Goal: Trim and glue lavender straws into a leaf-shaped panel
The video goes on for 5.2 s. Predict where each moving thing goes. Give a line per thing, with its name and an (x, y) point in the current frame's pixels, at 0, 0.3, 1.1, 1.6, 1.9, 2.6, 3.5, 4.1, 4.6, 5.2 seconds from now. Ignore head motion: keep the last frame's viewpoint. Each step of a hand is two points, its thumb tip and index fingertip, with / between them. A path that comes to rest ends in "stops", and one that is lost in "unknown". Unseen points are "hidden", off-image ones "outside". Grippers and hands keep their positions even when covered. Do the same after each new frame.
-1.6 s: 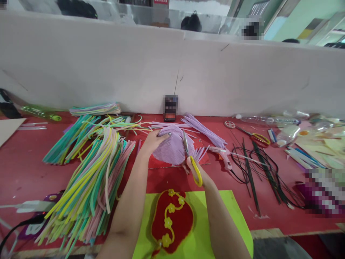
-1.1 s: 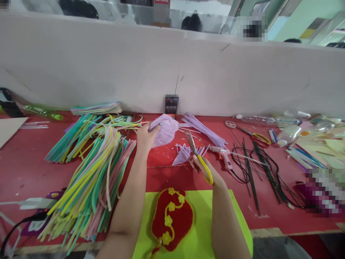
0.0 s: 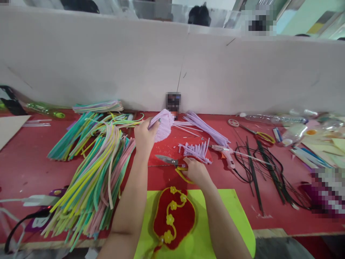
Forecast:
yellow-handled scissors: (177, 165) (171, 175) (172, 179) stops
lavender leaf-shaped panel: (162, 125) (163, 125) (164, 127) (164, 127) (164, 127) (165, 127) (165, 127) (165, 127) (166, 128) (161, 144)
left hand: (158, 121)/(158, 120) (158, 122)/(158, 120) (160, 123)/(160, 120) (160, 123)/(160, 121) (160, 123)/(160, 122) (160, 123)/(160, 122) (161, 123)/(160, 122) (160, 123)/(160, 122) (161, 123)/(161, 122) (152, 133)/(148, 123)
right hand: (182, 169)/(183, 163) (176, 178)/(173, 169) (201, 162)/(201, 157) (199, 158)/(199, 160) (204, 151)/(205, 150) (205, 162)/(207, 164) (205, 164)/(205, 163) (202, 160)/(205, 162) (206, 163)/(205, 163) (207, 164)/(205, 163)

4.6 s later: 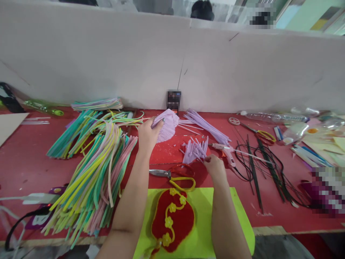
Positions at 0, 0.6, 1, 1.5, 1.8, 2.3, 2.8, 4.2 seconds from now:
lavender leaf-shaped panel: (166, 126) (161, 142) (156, 143) stops
small tuft of lavender scraps: hidden hidden hidden hidden hidden (184, 142) (194, 150) (196, 148)
left hand: (162, 121)/(161, 120) (152, 131)/(149, 121) (179, 143)/(181, 141) (179, 145)/(180, 145) (182, 146)/(187, 140) (183, 144)/(184, 143) (202, 154)/(200, 152) (200, 152)/(196, 150)
right hand: (206, 161)/(205, 161) (207, 162)/(205, 161) (206, 162)/(206, 160) (204, 161)/(201, 159) (203, 162)/(200, 160) (202, 160)/(200, 158) (201, 161)/(198, 159) (200, 151)/(201, 148)

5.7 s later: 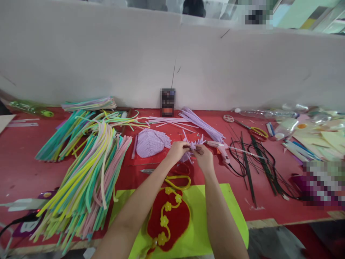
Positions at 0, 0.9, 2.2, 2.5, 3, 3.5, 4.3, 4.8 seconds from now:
small tuft of lavender scraps: (190, 146) (188, 144) (188, 141) (176, 135) (174, 134) (175, 134) (187, 143) (188, 144)
left hand: (189, 150)/(194, 148) (188, 147)/(189, 146) (190, 146)/(186, 141) (177, 139)/(175, 135) (174, 136)/(171, 133) (174, 136)/(172, 133) (191, 148)/(189, 144) (191, 149)/(191, 145)
right hand: (192, 148)/(194, 147) (193, 147)/(193, 148) (196, 145)/(196, 146) (206, 143)/(206, 143) (198, 146)/(196, 145) (193, 149)/(192, 147) (190, 145)/(190, 145) (190, 146)/(192, 146)

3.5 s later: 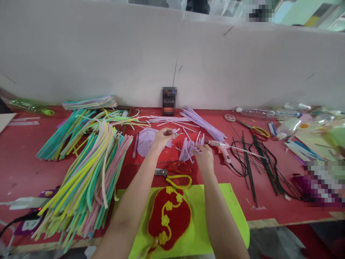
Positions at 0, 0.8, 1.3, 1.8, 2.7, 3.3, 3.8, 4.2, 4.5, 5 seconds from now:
small tuft of lavender scraps: (176, 133) (188, 143) (189, 144) (186, 142) (172, 133) (174, 134) (188, 144) (190, 145) (188, 144) (175, 134)
left hand: (176, 136)/(173, 132) (192, 147)/(190, 143) (192, 149)/(192, 144) (188, 143)/(186, 143) (174, 133)/(173, 132) (176, 134)/(175, 134) (191, 145)/(189, 145) (193, 145)/(191, 145) (192, 145)/(190, 144) (178, 134)/(175, 134)
right hand: (194, 149)/(193, 147) (191, 145)/(191, 144) (191, 145)/(193, 145) (190, 146)/(190, 144) (167, 166)/(166, 165) (168, 164)/(167, 166) (192, 143)/(191, 145) (192, 143)/(192, 145) (193, 143)/(191, 144) (202, 148)/(203, 147)

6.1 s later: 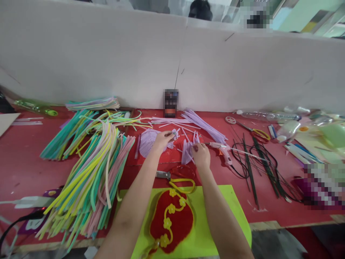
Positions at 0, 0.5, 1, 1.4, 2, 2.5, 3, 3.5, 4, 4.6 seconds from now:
small tuft of lavender scraps: (175, 134) (176, 134) (176, 134) (176, 134) (176, 134) (180, 137) (189, 142) (189, 143) (188, 142) (181, 136)
left hand: (177, 134)/(176, 134) (178, 134)/(176, 134) (178, 134)/(177, 135) (178, 134)/(177, 134) (179, 134)/(177, 134) (183, 137)/(181, 137) (189, 144)/(190, 144) (191, 144)/(190, 144) (191, 142)/(189, 145) (182, 136)/(182, 137)
right hand: (194, 147)/(192, 147) (202, 148)/(201, 148) (190, 153)/(192, 156) (190, 154)/(189, 154) (195, 148)/(194, 147) (191, 151)/(190, 152) (193, 144)/(192, 145) (192, 145)/(191, 144) (193, 145)/(190, 143) (196, 163)/(198, 166)

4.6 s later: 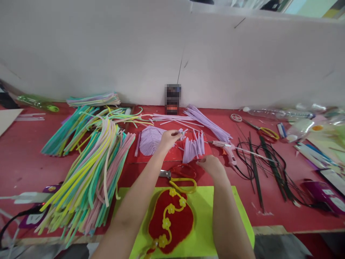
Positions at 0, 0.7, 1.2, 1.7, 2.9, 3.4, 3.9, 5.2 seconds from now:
bunch of lavender straw offcuts: (193, 148) (193, 148) (193, 148) (193, 148) (193, 148) (191, 148) (189, 147) (190, 133)
small tuft of lavender scraps: (182, 134) (184, 135) (186, 136) (194, 142) (178, 132) (178, 132) (177, 131) (173, 129)
left hand: (184, 134)/(183, 135) (185, 137)/(185, 138) (189, 139)/(188, 139) (199, 145)/(195, 145) (181, 132)/(180, 132) (181, 132)/(180, 133) (181, 131)/(179, 132) (176, 128)/(175, 129)
right hand: (198, 162)/(200, 165) (203, 162)/(202, 163) (208, 148)/(206, 149) (195, 146)/(195, 146) (197, 146)/(204, 148) (185, 150)/(198, 144) (189, 150)/(193, 148) (192, 136)/(196, 135)

